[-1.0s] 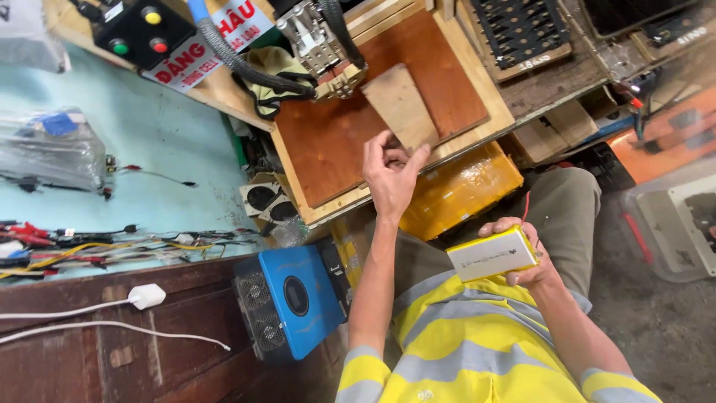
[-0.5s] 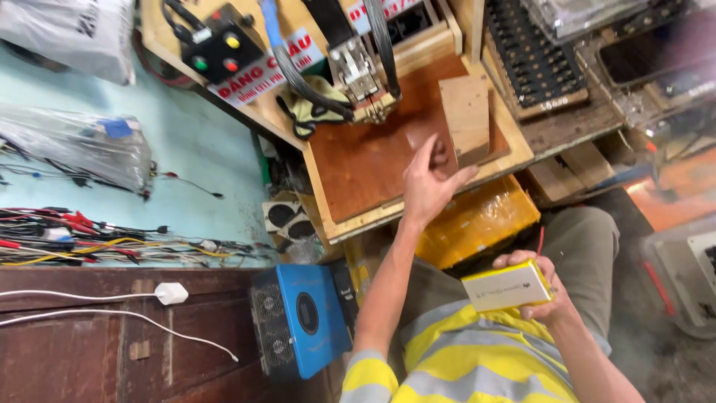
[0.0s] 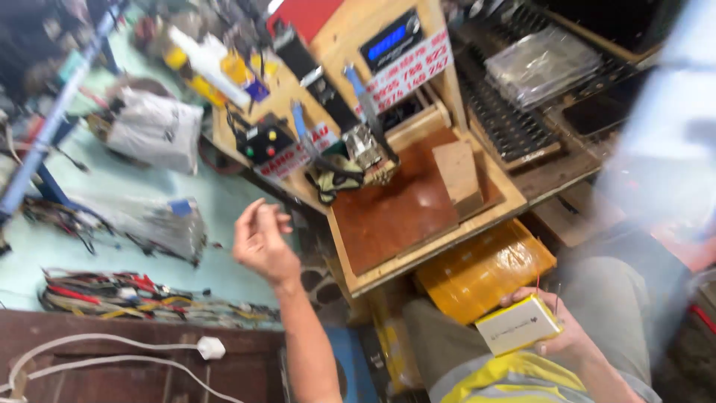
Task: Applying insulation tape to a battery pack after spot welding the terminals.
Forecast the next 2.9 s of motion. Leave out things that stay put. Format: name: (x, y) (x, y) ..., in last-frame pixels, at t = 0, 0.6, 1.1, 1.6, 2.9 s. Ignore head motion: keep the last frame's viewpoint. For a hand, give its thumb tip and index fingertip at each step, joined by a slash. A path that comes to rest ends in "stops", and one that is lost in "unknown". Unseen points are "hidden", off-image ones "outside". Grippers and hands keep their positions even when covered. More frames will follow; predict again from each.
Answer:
flat silver battery pack with yellow edges: (518, 326) (602, 275) outside outside (362, 209)
left hand: (264, 208)/(262, 202) outside outside outside (356, 221)/(348, 205)
right hand: (540, 348)/(514, 299) (632, 297)/(596, 254) outside outside (386, 249)/(383, 241)

